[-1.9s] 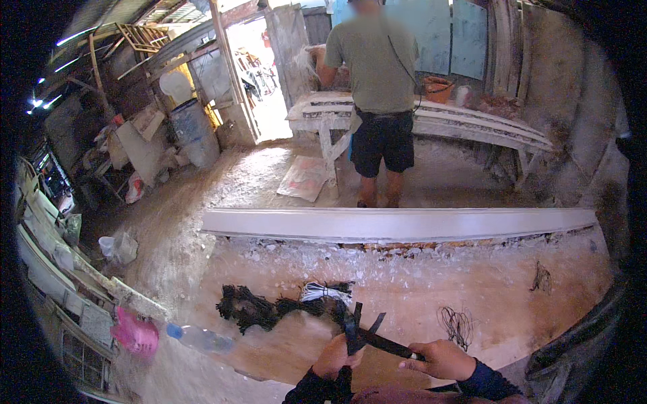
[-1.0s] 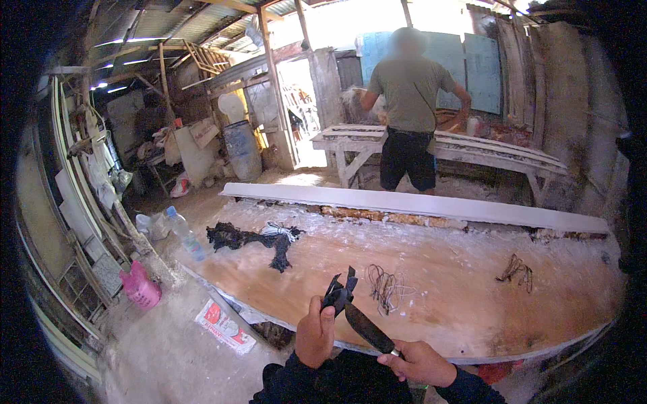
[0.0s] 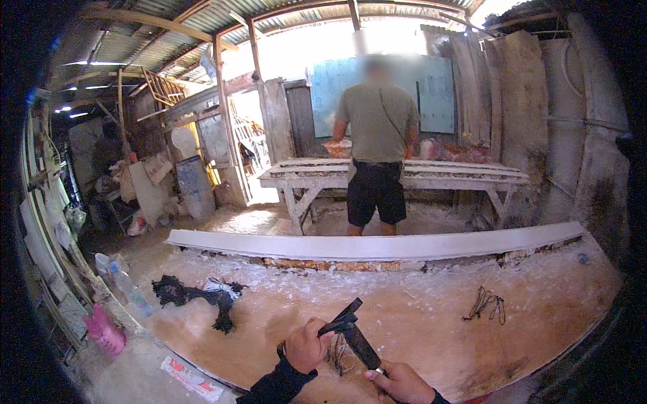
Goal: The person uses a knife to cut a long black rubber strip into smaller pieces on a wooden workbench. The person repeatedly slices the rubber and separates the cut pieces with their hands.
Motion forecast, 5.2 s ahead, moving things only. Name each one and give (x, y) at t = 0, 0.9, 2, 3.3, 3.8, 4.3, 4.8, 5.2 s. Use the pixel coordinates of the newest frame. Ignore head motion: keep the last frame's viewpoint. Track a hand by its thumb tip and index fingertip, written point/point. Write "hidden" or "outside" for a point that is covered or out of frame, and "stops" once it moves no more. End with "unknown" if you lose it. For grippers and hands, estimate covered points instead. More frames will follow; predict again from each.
black-handled knife: (371, 361) (348, 396) outside outside outside (309, 398) (318, 402) (431, 359)
bundle of black rubber strips: (329, 327) (312, 370) (264, 386) outside (265, 362) (272, 381) (258, 392) (246, 359)
left hand: (334, 331)/(324, 326) (311, 380)/(310, 370) (279, 396)/(284, 397) (276, 401)/(288, 393) (265, 367)/(258, 356) (280, 386)/(281, 372) (281, 401)/(294, 397) (241, 371)/(235, 348)
right hand: (370, 373)/(370, 374) outside/(347, 389) outside/(322, 400) (358, 403)/outside outside outside outside (429, 372)/(443, 368)

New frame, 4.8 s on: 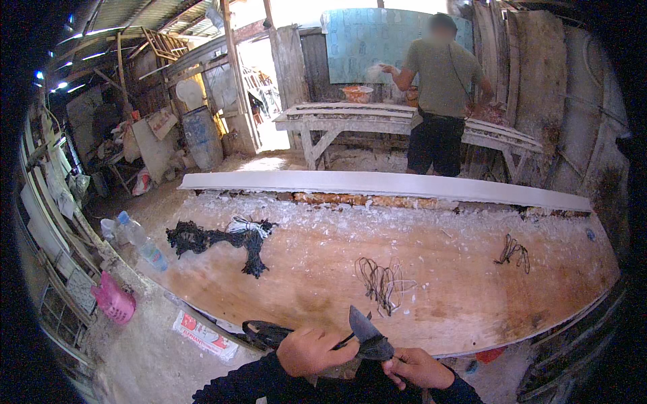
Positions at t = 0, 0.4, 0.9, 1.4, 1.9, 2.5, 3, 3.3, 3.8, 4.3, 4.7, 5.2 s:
black-handled knife: (380, 346) (474, 297) (450, 284) (457, 287) (457, 287) (457, 287) (455, 287) (446, 291) (407, 327) (414, 329) (410, 319) (457, 303)
bundle of black rubber strips: (308, 343) (295, 302) (305, 282) (395, 265) (413, 255) (371, 269) (334, 261) (345, 278) (331, 301) (339, 302) (373, 338) (350, 343)
left hand: (335, 351)/(352, 343) (292, 319)/(279, 291) (331, 294)/(309, 278) (409, 289)/(413, 283) (395, 272)/(398, 258) (379, 252)/(380, 267) (308, 249)/(330, 276) (332, 273)/(353, 295) (325, 309)/(330, 320) (335, 316)/(335, 320) (363, 347)/(359, 333) (340, 357)/(338, 349)
right hand: (388, 364)/(391, 374) (469, 313)/(481, 310) (449, 289)/(457, 281) (391, 257)/(375, 265) (416, 243)/(407, 247) (371, 282)/(365, 285) (460, 304)/(473, 291) (449, 322)/(459, 308) (409, 353)/(416, 337) (418, 352)/(426, 338) (413, 342)/(425, 332) (444, 330)/(455, 325)

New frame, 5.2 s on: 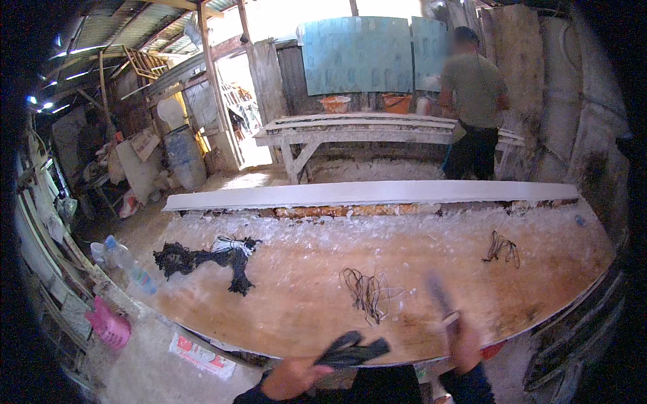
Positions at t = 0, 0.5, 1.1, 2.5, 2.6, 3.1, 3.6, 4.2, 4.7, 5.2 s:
black-handled knife: (445, 306) (409, 350) (386, 340) (383, 338) (385, 335) (380, 325) (480, 291) (401, 343) (391, 343) (383, 349)
bundle of black rubber strips: (339, 355) (327, 338) (326, 362) (334, 328) (332, 325) (357, 339) (310, 342) (315, 326) (302, 335) (311, 343)
left hand: (330, 368)/(327, 360) (322, 353)/(311, 351) (352, 372)/(334, 366) (339, 344)/(320, 341) (334, 341)/(316, 338) (355, 358)/(336, 354) (301, 355)/(293, 353) (304, 337)/(309, 334) (297, 336)/(300, 358) (311, 350)/(305, 364)
right hand: (435, 333)/(446, 328) (417, 365)/(429, 353) (395, 360)/(413, 353) (385, 356)/(402, 350) (388, 356)/(404, 349) (385, 346)/(401, 339) (471, 304)/(478, 309) (405, 361)/(415, 353) (397, 361)/(409, 353) (387, 366)/(401, 356)

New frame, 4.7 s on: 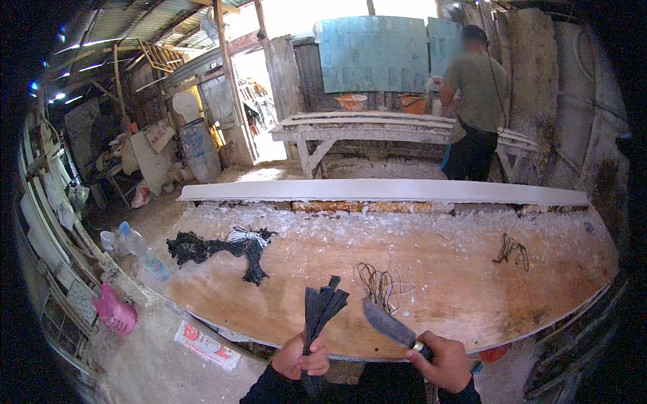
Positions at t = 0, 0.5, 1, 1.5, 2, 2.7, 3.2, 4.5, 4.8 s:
black-handled knife: (403, 335) (396, 341) (401, 344) (401, 341) (404, 345) (452, 306) (488, 289) stops
bundle of black rubber strips: (315, 325) (324, 333) (332, 313) (329, 328) (335, 339) (318, 354) (321, 306) (330, 296) (330, 296)
left hand: (310, 325)/(312, 347) (324, 340)/(317, 354) (328, 329)/(316, 320) (319, 339)/(336, 317) (331, 353)/(347, 329) (321, 361)/(338, 349) (316, 321)/(311, 298) (305, 296)/(298, 293) (303, 288)/(293, 279)
right hand: (408, 354)/(420, 347) (398, 359)/(412, 349) (410, 363)/(420, 356) (408, 359)/(420, 350) (402, 361)/(418, 347) (447, 332)/(454, 327) (489, 304)/(498, 297) outside outside

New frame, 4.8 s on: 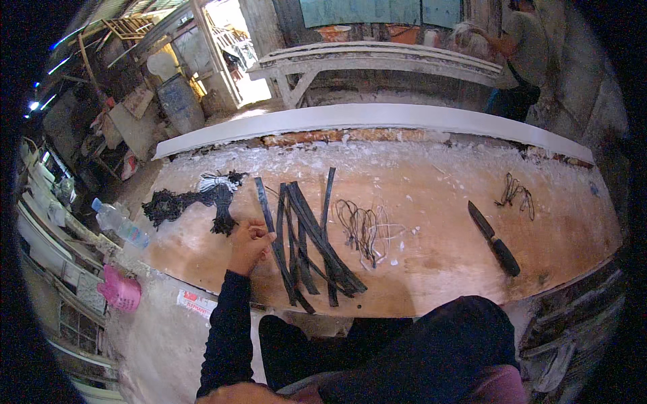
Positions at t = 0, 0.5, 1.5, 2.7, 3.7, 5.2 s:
single black rubber strip: (275, 242) (317, 239) (387, 210) (390, 205) (392, 210) (391, 215)
left hand: (275, 234)/(264, 225) (315, 232)/(313, 235) (381, 201)/(384, 208) (382, 199)/(383, 203) (387, 207)/(387, 208) (377, 201)/(382, 202)
right hand: outside (357, 289)/(355, 272) (389, 210)/(389, 204) (400, 201)/(397, 206) (398, 200)/(400, 208) (390, 211)/(397, 221)

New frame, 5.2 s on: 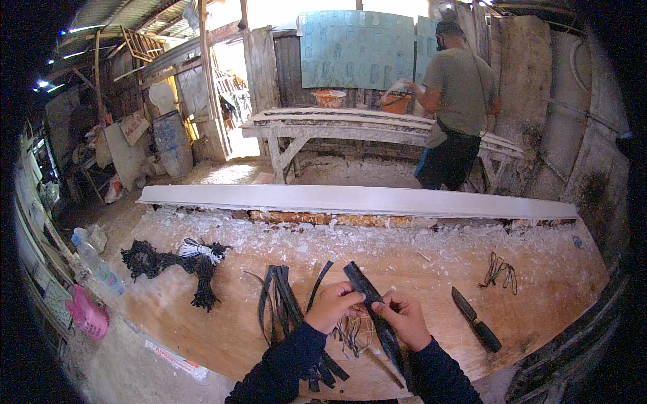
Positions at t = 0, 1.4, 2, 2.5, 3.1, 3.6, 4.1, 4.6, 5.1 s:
single black rubber strip: (376, 308) (368, 300) (376, 299) (369, 300) (369, 303) (365, 300) (369, 308) stops
left hand: (363, 293)/(367, 294) (364, 284)/(360, 295) (371, 301)/(362, 307) (363, 287)/(356, 292) (360, 283)/(361, 282) (371, 299)/(372, 294) (374, 307)/(376, 305) stops
right hand: (375, 306)/(382, 315) (373, 309)/(373, 308) (384, 300)/(390, 300) (375, 306)/(380, 300) (380, 307)/(381, 310) (377, 308)/(375, 311) (379, 306)/(380, 307) stops

